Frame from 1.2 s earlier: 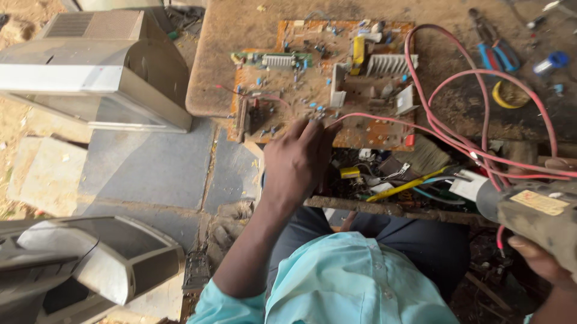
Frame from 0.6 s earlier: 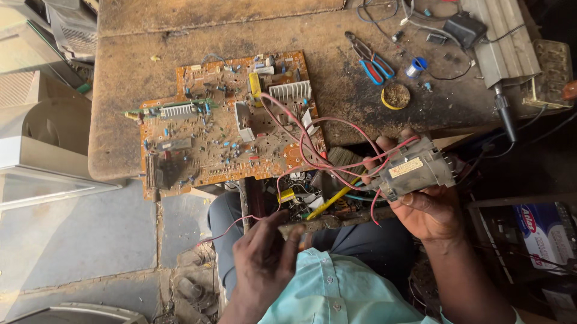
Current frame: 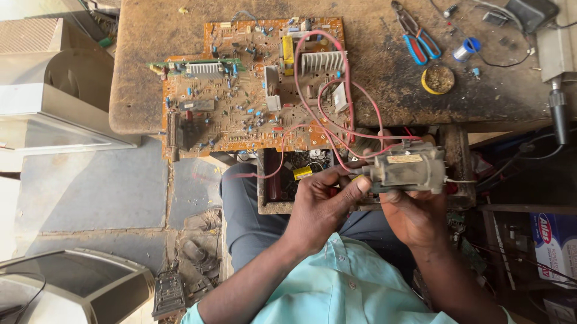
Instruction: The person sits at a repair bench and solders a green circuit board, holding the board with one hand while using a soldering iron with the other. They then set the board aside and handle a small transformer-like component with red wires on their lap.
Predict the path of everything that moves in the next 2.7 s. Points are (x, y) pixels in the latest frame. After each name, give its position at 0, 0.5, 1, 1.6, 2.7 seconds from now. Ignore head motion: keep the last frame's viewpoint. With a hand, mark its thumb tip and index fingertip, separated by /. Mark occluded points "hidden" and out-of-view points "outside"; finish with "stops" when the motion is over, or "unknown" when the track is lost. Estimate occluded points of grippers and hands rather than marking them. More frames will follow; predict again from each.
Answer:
grey flyback transformer with red wires: (408, 168) (378, 186) (372, 190) (366, 195) (364, 195)
left hand: (365, 181)/(370, 174) (335, 161)/(340, 181) (335, 154)/(346, 165) (328, 163)/(340, 173) (322, 171)/(335, 174)
right hand: (388, 192)/(405, 144) (371, 214)/(395, 154) (365, 221)/(393, 158) (364, 222)/(389, 171) (367, 213)/(383, 171)

